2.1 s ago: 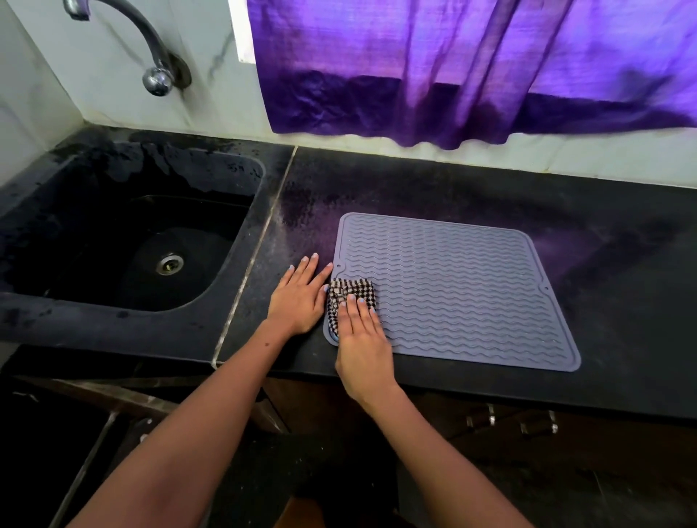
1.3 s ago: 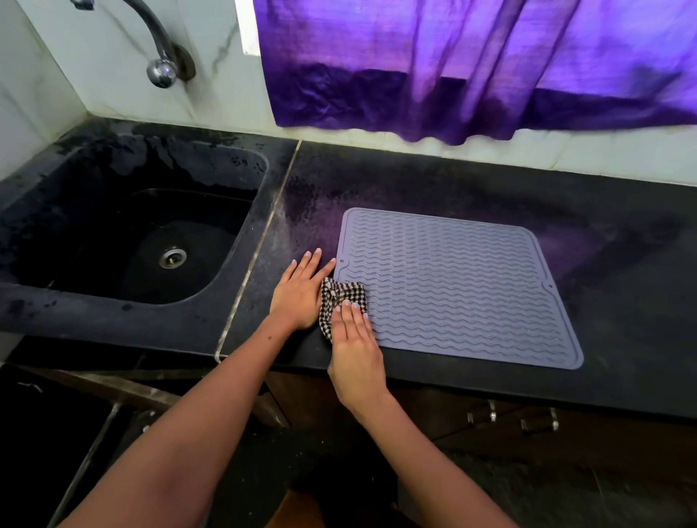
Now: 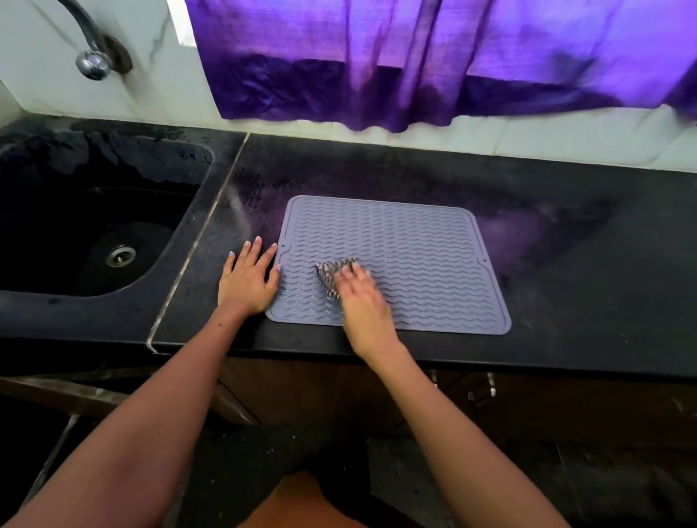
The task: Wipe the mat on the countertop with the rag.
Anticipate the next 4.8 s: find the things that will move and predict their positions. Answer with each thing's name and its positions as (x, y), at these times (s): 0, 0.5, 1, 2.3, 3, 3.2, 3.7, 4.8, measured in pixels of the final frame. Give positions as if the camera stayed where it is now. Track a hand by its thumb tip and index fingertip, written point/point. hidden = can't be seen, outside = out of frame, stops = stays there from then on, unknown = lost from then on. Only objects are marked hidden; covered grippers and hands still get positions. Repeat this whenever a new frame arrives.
black-and-white checkered rag: (337, 278) (356, 273) (378, 280) (445, 267) (486, 256) (485, 281) (503, 274) (464, 241)
left hand: (278, 266)/(271, 244) (278, 265)/(271, 245) (278, 266)/(271, 245) (278, 267)/(270, 247) (278, 268)/(270, 247) (279, 267)/(269, 247) (279, 266)/(269, 246) (279, 244)/(267, 228)
right hand: (353, 296)/(340, 257) (368, 292)/(361, 261) (380, 317)/(377, 272) (434, 299)/(449, 259) (488, 282)/(502, 251) (470, 311)/(487, 272) (507, 282)/(503, 266) (465, 264)/(467, 233)

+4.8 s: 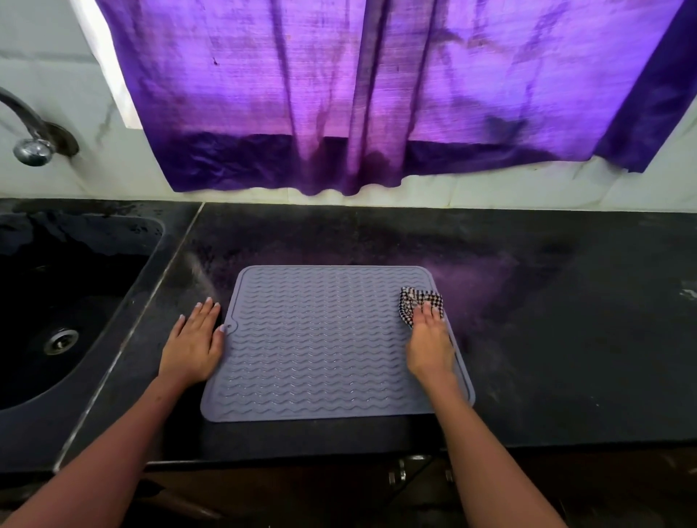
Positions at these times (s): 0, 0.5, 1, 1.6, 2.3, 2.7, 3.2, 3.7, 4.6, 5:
black-and-white checkered rag: (420, 305) (431, 271) (421, 272) (391, 269) (352, 274) (326, 263) (318, 276) (298, 283) (272, 292) (250, 310)
right hand: (423, 330)/(423, 296) (427, 292)/(431, 274) (417, 285)/(424, 273) (391, 293)/(391, 263) (358, 299)/(351, 266) (332, 280)/(336, 256) (313, 290)/(317, 274) (292, 308)/(298, 274) (264, 312)/(269, 285) (243, 340)/(247, 304)

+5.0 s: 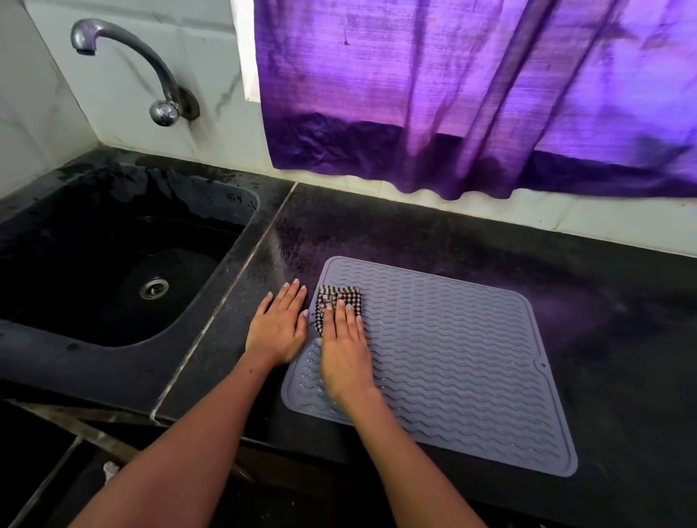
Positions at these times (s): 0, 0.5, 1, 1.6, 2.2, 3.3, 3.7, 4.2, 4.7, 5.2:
black-and-white checkered rag: (339, 305) (371, 290) (361, 310) (396, 321) (434, 312) (451, 331) (505, 326) (500, 341) (516, 346) (521, 347)
right hand: (327, 333)/(336, 298) (373, 308)/(378, 282) (354, 332)/(356, 303) (394, 357)/(395, 312) (438, 330)/(440, 307) (437, 354)/(452, 326) (510, 333)/(512, 322) (484, 364)/(502, 335) (519, 373)/(530, 339) (533, 362)/(529, 341)

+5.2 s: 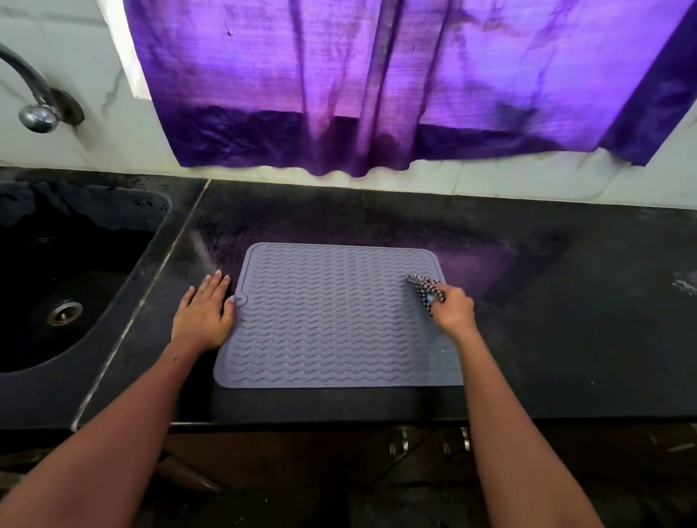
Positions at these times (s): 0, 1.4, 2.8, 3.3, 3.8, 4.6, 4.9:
black-and-white checkered rag: (427, 291) (451, 330) (425, 329) (426, 316) (391, 324) (357, 326) (359, 320)
right hand: (436, 300)/(434, 285) (437, 356)/(452, 326) (400, 354)/(420, 319) (424, 318)/(426, 309) (369, 351)/(384, 315) (337, 360)/(350, 319) (345, 337)/(351, 317)

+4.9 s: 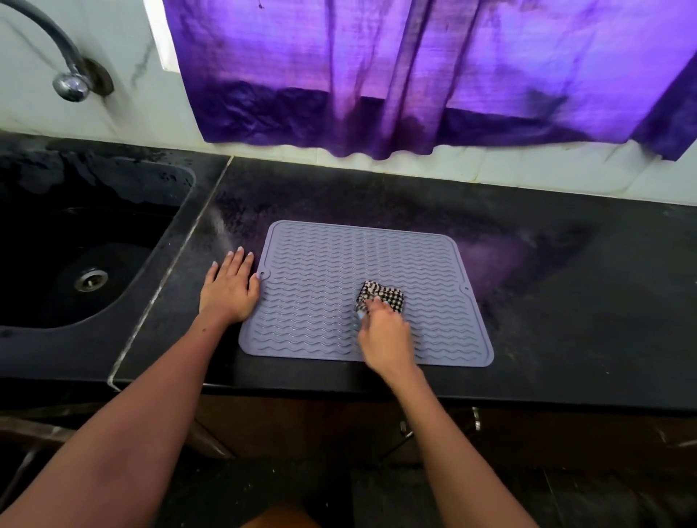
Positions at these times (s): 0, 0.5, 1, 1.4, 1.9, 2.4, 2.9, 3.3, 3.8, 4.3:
black-and-white checkered rag: (380, 298) (334, 304) (343, 288) (303, 304) (298, 286) (276, 299) (272, 302) (283, 284) (273, 271) (285, 253)
right hand: (366, 314)/(372, 296) (318, 336)/(327, 298) (339, 293)/(342, 275) (284, 333)/(297, 295) (286, 301)/(296, 274) (268, 322)/(271, 290) (250, 369)/(268, 314) (280, 287)/(292, 268) (272, 296)/(275, 263) (281, 271)/(288, 243)

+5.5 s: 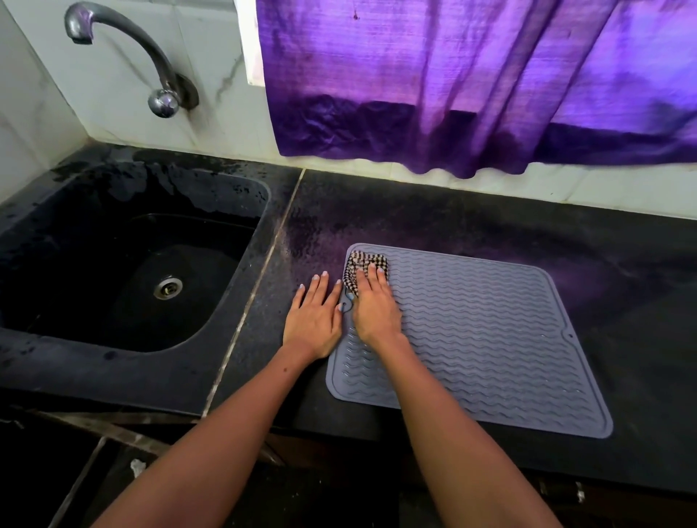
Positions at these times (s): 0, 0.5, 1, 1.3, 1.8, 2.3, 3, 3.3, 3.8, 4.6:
black-and-white checkered rag: (366, 271) (373, 256) (380, 253) (410, 245) (401, 261) (418, 285) (456, 283) (451, 293) (485, 280) (524, 284)
right hand: (358, 300)/(362, 264) (368, 272)/(368, 245) (382, 258)/(382, 246) (406, 267)/(409, 236) (396, 276)/(397, 256) (402, 309)/(420, 280) (456, 301)/(460, 269) (436, 315)/(446, 288) (489, 298)/(496, 273) (529, 299)/(535, 278)

